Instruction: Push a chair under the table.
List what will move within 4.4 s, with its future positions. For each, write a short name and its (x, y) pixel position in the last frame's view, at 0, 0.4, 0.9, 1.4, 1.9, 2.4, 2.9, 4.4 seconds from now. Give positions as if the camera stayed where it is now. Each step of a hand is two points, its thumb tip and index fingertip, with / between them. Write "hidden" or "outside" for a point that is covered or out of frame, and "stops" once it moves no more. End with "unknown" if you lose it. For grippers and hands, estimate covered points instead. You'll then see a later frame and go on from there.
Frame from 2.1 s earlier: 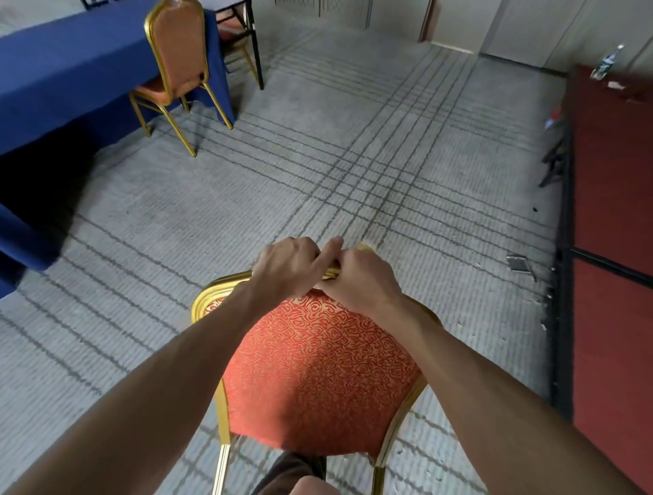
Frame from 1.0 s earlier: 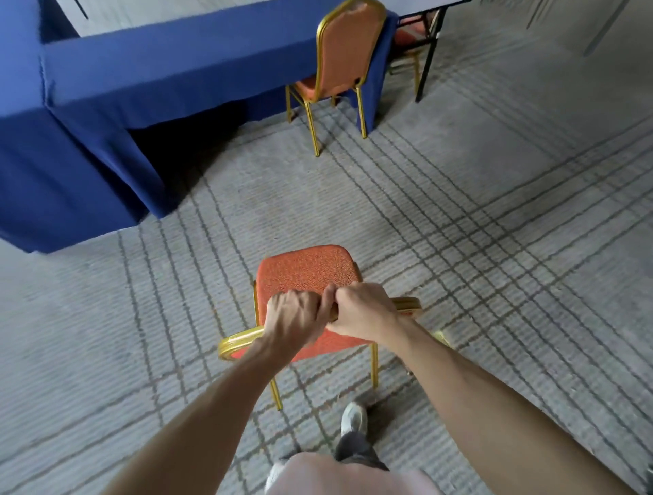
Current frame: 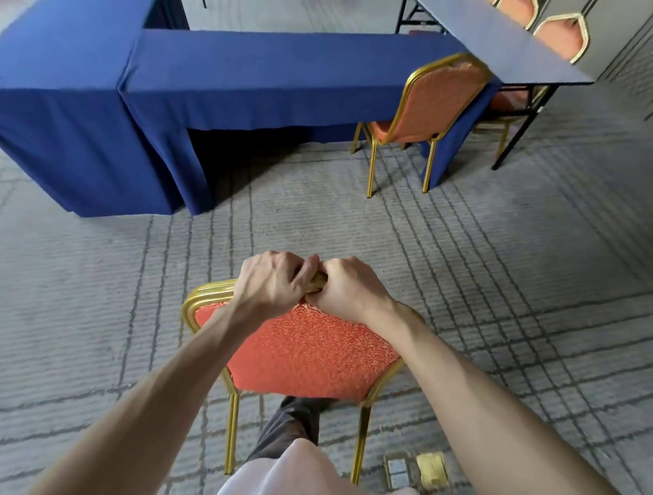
orange banquet chair with gold frame: (306, 352) (315, 245) (354, 165) (389, 135) (385, 102) (369, 65) (370, 46) (362, 49)
left hand: (316, 254)/(291, 282) (334, 156)/(324, 171) (359, 106)/(344, 130) (393, 108)/(380, 123) (384, 58)/(370, 77) (364, 21)/(355, 31) (362, 14)/(352, 28) (364, 23)/(356, 35)
right hand: (306, 285)/(317, 279) (325, 179)/(337, 182) (360, 128)/(366, 133) (389, 122)/(395, 126) (381, 76)/(386, 82) (363, 31)/(369, 38) (366, 28)/(371, 29) (365, 35)/(371, 37)

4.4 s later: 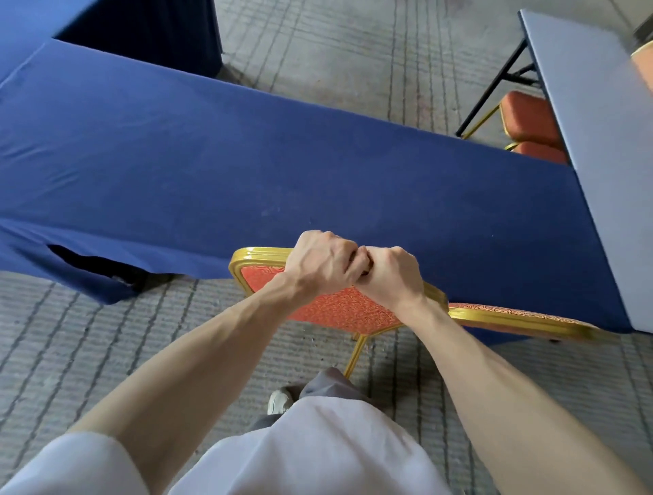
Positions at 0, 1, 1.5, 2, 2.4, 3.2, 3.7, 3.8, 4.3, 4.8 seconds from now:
orange banquet chair with gold frame: (332, 304) (330, 293) (323, 296) (323, 295) (321, 296) (334, 296) (319, 292) (321, 293) (330, 289) (346, 296)
left hand: (359, 246)/(333, 264) (345, 260)/(324, 275) (328, 261)/(308, 276) (332, 257)/(312, 275) (334, 261)/(313, 279) (336, 263)/(312, 277) (297, 287)/(300, 267) (298, 283)/(299, 270) (308, 276)/(305, 265) (354, 280)/(344, 270)
right hand: (358, 261)/(368, 274) (338, 280)/(355, 283) (323, 288)/(341, 288) (330, 282)/(337, 283) (326, 288)/(337, 283) (344, 290)/(339, 281) (357, 295)/(357, 278) (357, 295)/(360, 288) (367, 293)/(366, 281) (398, 300)/(388, 276)

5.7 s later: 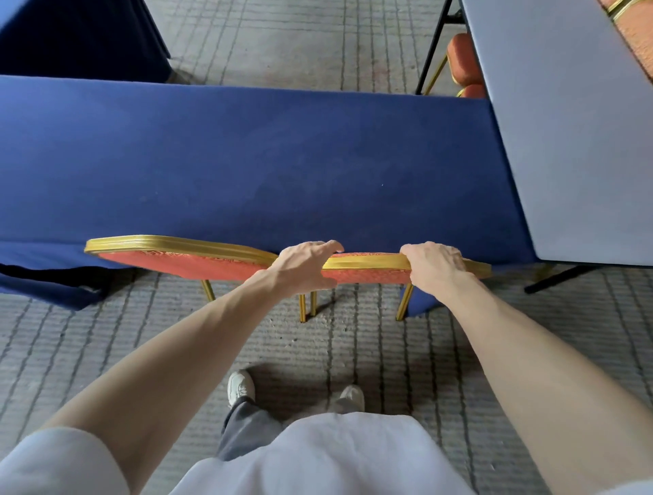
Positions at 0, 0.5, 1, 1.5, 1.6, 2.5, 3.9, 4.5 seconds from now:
orange banquet chair with gold frame: (372, 269) (368, 275) (357, 280) (357, 283) (361, 286) (361, 286) hidden hidden
left hand: (337, 278)/(340, 244) (347, 273)/(344, 259) (335, 273)/(334, 264) (325, 247)/(321, 249) (294, 229)/(295, 234) (3, 249)/(17, 253) unknown
right hand: (421, 267)/(412, 262) (426, 270)/(424, 267) (417, 280)/(420, 270) (382, 273)/(405, 273) (374, 243)/(397, 254) (60, 206)/(91, 218) unknown

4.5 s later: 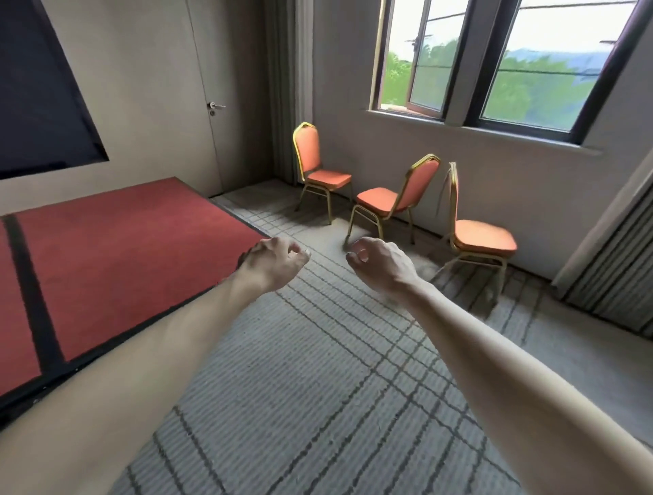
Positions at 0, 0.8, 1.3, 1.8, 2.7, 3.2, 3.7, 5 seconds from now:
left hand: (309, 250)/(300, 252) (307, 154)/(304, 160) (308, 129)/(307, 140) (312, 132)/(313, 137) (294, 117)/(294, 120) (305, 114)/(306, 116) (307, 123)/(307, 126) (290, 120)/(288, 122)
right hand: (349, 252)/(351, 249) (332, 149)/(335, 151) (333, 136)/(334, 137) (334, 131)/(334, 132) (309, 124)/(311, 125) (309, 120)/(312, 124) (307, 120)/(307, 125) (287, 121)/(287, 123)

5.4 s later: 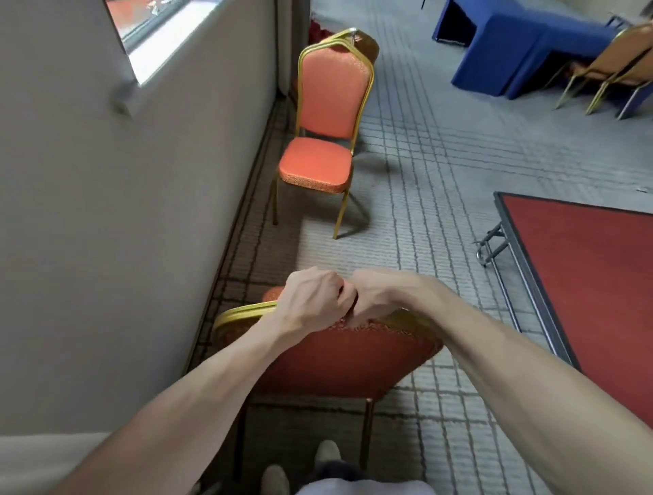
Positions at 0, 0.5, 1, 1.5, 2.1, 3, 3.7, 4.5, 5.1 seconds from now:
orange banquet chair with gold frame: (321, 352) (317, 312) (320, 286) (345, 268) (394, 214) (426, 180) (453, 157) (470, 128) (484, 122)
left hand: (349, 279)/(328, 298) (351, 185)/(334, 204) (368, 137)/(348, 160) (384, 123)/(376, 130) (440, 105)/(431, 116) (495, 61)/(479, 68) (512, 37)/(500, 46) (528, 32)/(520, 39) (549, 25)/(537, 34)
right hand: (351, 325)/(363, 314) (346, 212)/(350, 213) (359, 157)/(367, 164) (372, 144)/(379, 147) (432, 125)/(436, 129) (483, 72)/(486, 80) (502, 51)/(505, 56) (521, 39)/(524, 43) (540, 30)/(541, 37)

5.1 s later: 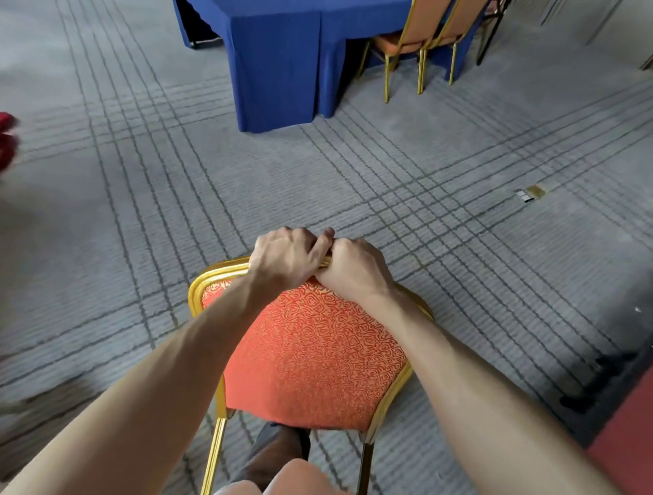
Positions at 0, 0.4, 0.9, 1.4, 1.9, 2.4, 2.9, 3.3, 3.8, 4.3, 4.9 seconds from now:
orange banquet chair with gold frame: (311, 355) (333, 243) (365, 154) (392, 98) (400, 73) (397, 46) (409, 13) (423, 15) (432, 1) outside outside
left hand: (330, 229)/(309, 253) (353, 156)/(348, 163) (380, 108)/(373, 119) (403, 53)/(383, 80) (413, 24)/(391, 48) (410, 2)/(399, 18) outside outside/(418, 9) outside outside outside
right hand: (312, 254)/(330, 261) (342, 180)/(354, 185) (371, 130)/(379, 134) (389, 76)/(393, 84) (398, 45)/(404, 49) (398, 19)/(403, 25) outside (425, 10)/(431, 10) outside outside outside

